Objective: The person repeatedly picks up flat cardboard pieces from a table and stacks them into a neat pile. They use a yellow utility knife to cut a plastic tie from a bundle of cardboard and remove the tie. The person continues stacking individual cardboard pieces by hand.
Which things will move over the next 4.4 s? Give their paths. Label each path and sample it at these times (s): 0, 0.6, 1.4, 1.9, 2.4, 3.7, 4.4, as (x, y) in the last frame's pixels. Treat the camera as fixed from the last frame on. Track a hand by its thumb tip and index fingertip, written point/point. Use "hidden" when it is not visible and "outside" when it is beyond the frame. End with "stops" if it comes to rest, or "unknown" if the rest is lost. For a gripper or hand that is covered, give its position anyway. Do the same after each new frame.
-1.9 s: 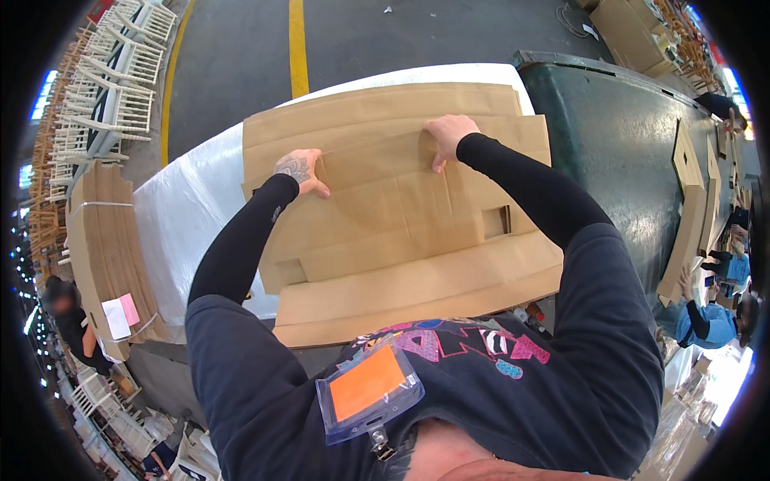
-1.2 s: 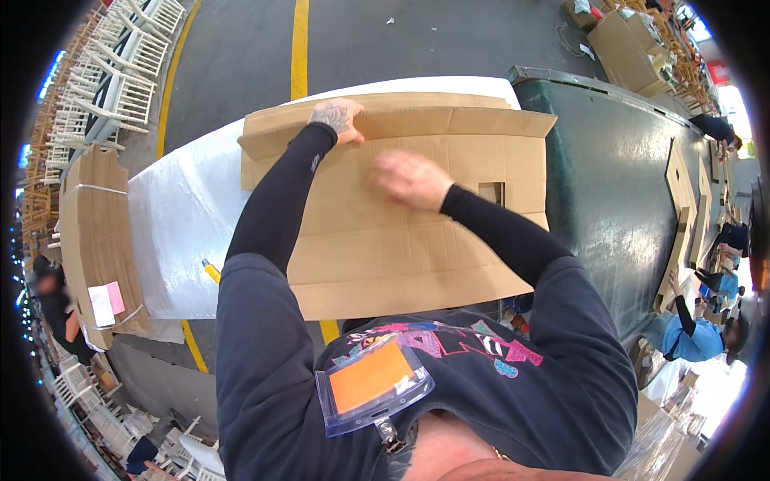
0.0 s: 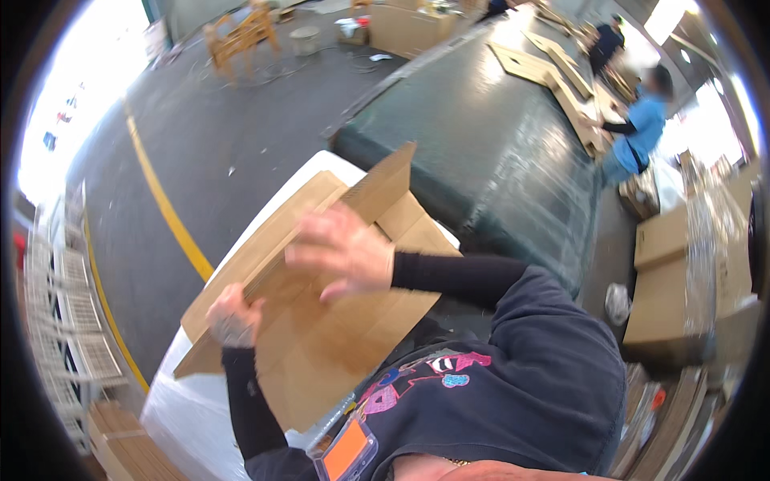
bunch of flat slotted cardboard sheets: (327, 301) (479, 130) (523, 114) stops
bunch of flat slotted cardboard sheets: (271, 234) (271, 234) (301, 295) (301, 291) (302, 297) (265, 280) (311, 314)
left hand: (261, 303)/(242, 295) (307, 156)/(283, 119) (235, 384)/(228, 403) (245, 371)/(244, 391) (239, 379)/(240, 396) (212, 415)/(206, 411) (339, 391)/(321, 374)
right hand: (326, 289)/(292, 260) (550, 124)/(548, 121) (407, 244)/(414, 230) (404, 237)/(421, 231) (399, 241)/(416, 236) (400, 229)/(395, 214) (409, 255)/(419, 252)

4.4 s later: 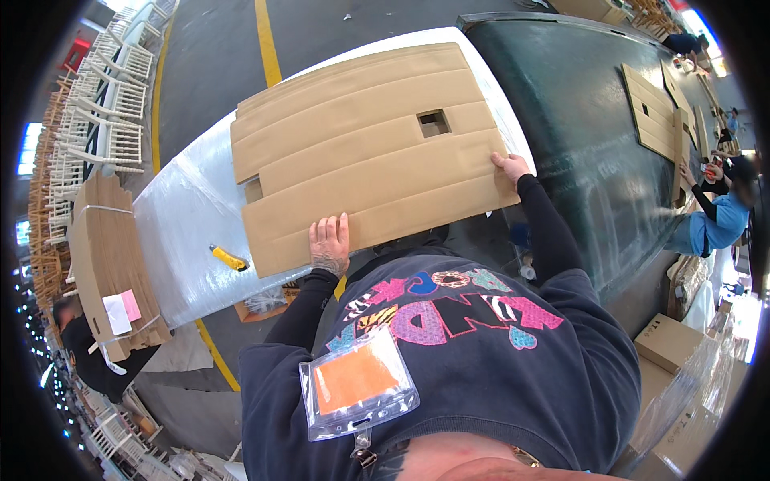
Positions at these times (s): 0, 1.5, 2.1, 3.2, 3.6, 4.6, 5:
bunch of flat slotted cardboard sheets: (367, 153) (346, 143) (345, 158) (368, 140) (365, 134) (364, 126) (360, 117)
left hand: (349, 241)/(343, 214) (348, 226)/(348, 223) (370, 260)/(368, 260) (365, 265)/(362, 258) (305, 139)/(301, 103) (326, 125)/(325, 103) (335, 102)/(332, 86)
right hand: (487, 152)/(495, 158) (458, 203)/(446, 196) (330, 193)/(319, 167) (393, 121)/(392, 92) (401, 120)/(397, 100) (388, 98)/(379, 80) (345, 180)/(326, 176)

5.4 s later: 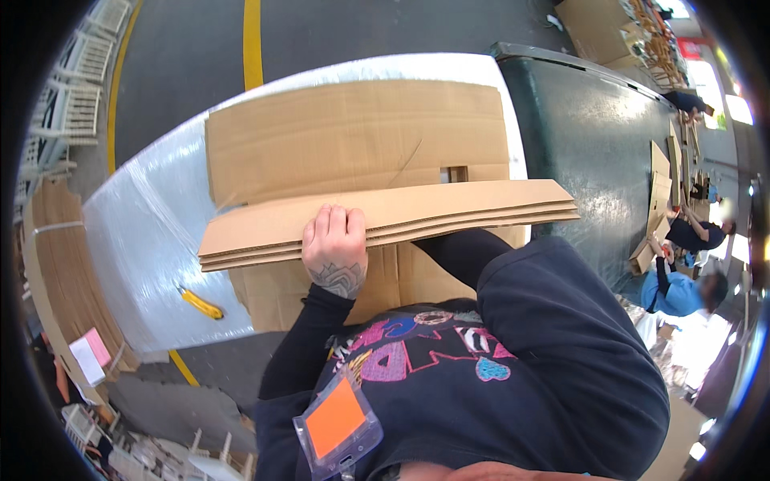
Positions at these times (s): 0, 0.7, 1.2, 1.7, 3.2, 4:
bunch of flat slotted cardboard sheets: (387, 253) (666, 411) (640, 183) (672, 247) stops
bunch of flat slotted cardboard sheets: (359, 142) (359, 142) (359, 142) (359, 142) (372, 209) (397, 252)
left hand: (348, 218)/(349, 207) (469, 229)/(502, 188) (420, 135)/(399, 104) (322, 247)/(294, 236) (227, 241)/(219, 255) (215, 257)/(206, 240)
right hand: (355, 244)/(332, 238) (586, 238)/(598, 210) (647, 215)/(644, 217) (538, 197)/(553, 182) (510, 199)/(519, 200) (529, 212)/(531, 197)

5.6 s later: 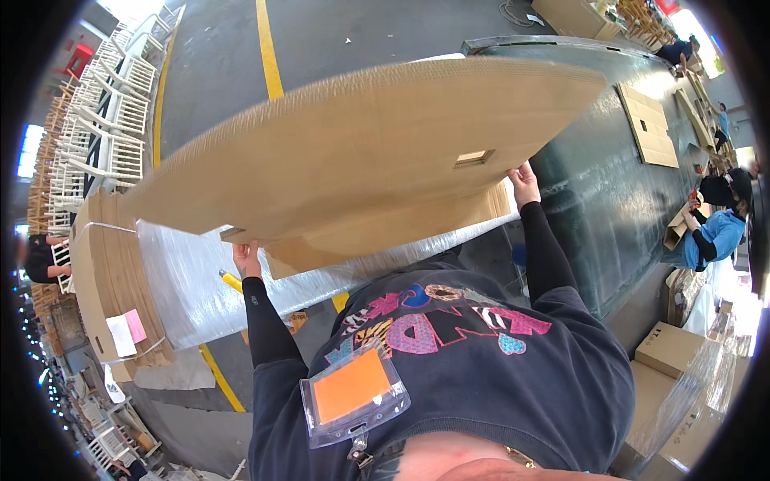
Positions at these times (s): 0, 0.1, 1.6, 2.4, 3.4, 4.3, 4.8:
bunch of flat slotted cardboard sheets: (367, 150) (370, 142) (380, 176) (384, 203) (391, 205) (392, 208) (386, 192)
left hand: (252, 227)/(236, 214) (256, 227)/(241, 214) (340, 247)/(341, 228) (381, 269)/(378, 269) (387, 278)/(385, 273) (326, 178)/(319, 155) (317, 159)/(310, 137)
right hand: (508, 164)/(510, 150) (508, 165)/(510, 151) (447, 225)/(439, 210) (458, 256)/(450, 241) (349, 201)/(338, 175) (409, 157)/(401, 132) (401, 138)/(399, 120)

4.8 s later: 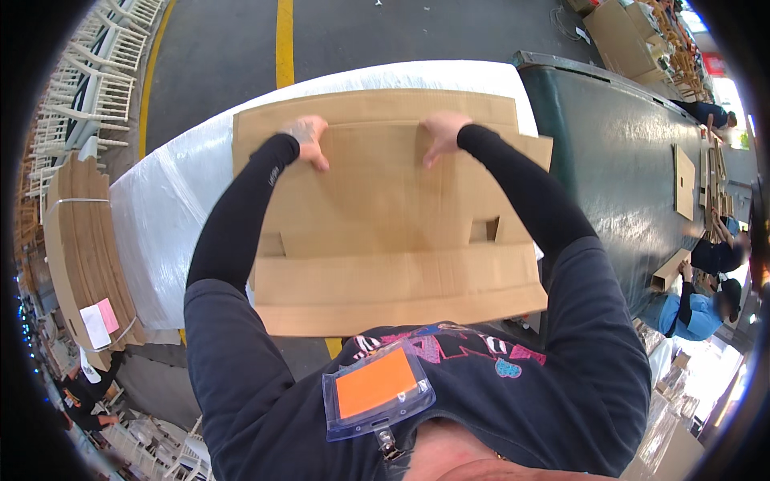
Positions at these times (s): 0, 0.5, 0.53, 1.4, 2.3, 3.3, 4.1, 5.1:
bunch of flat slotted cardboard sheets: (395, 222) (396, 237) (396, 237) (396, 244) (400, 254) (610, 165) (672, 196) (672, 196)
bunch of flat slotted cardboard sheets: (379, 105) (379, 105) (379, 105) (379, 105) (379, 105) (379, 105) (411, 192) (423, 202)
left hand: (321, 168)/(318, 134) (323, 179)/(315, 145) (322, 181)/(315, 146) (336, 175)/(325, 148) (345, 233)/(349, 220) (582, 122)/(648, 85) (268, 224)/(241, 233) (254, 246)/(229, 230)
right hand: (429, 167)/(431, 139) (430, 176)/(429, 141) (430, 177)/(428, 141) (424, 165)/(427, 152) (363, 254)/(346, 241) (642, 252)/(641, 249) (517, 207)/(532, 208) (544, 200)/(553, 180)

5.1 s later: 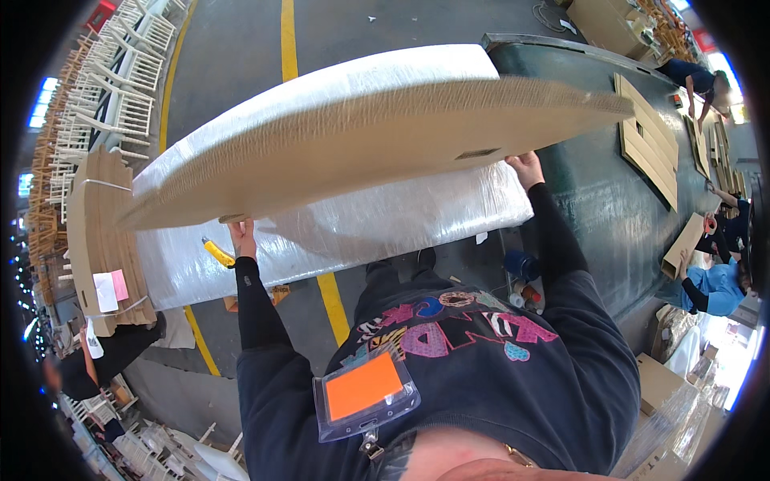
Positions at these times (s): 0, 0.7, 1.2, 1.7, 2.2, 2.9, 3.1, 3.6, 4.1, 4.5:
bunch of flat slotted cardboard sheets: (373, 144) (393, 185) (407, 199) (387, 193) (394, 193) (401, 180) (388, 201) (353, 192) (331, 164) (353, 163)
left hand: (246, 208)/(227, 198) (362, 269)/(339, 236) (356, 253)/(358, 235) (356, 255)/(351, 238) (356, 255)/(353, 241) (353, 244)/(354, 236) (357, 262)/(356, 257) (377, 285)/(373, 285) (374, 279)/(373, 275) (370, 289)/(372, 279)
right hand: (501, 153)/(507, 135) (488, 186)/(490, 193) (444, 249)/(442, 215) (450, 239)/(437, 216) (445, 236)/(437, 220) (450, 222)/(443, 218) (450, 250)/(446, 239) (340, 216)/(329, 193) (344, 216)/(333, 195) (340, 169)/(335, 144)

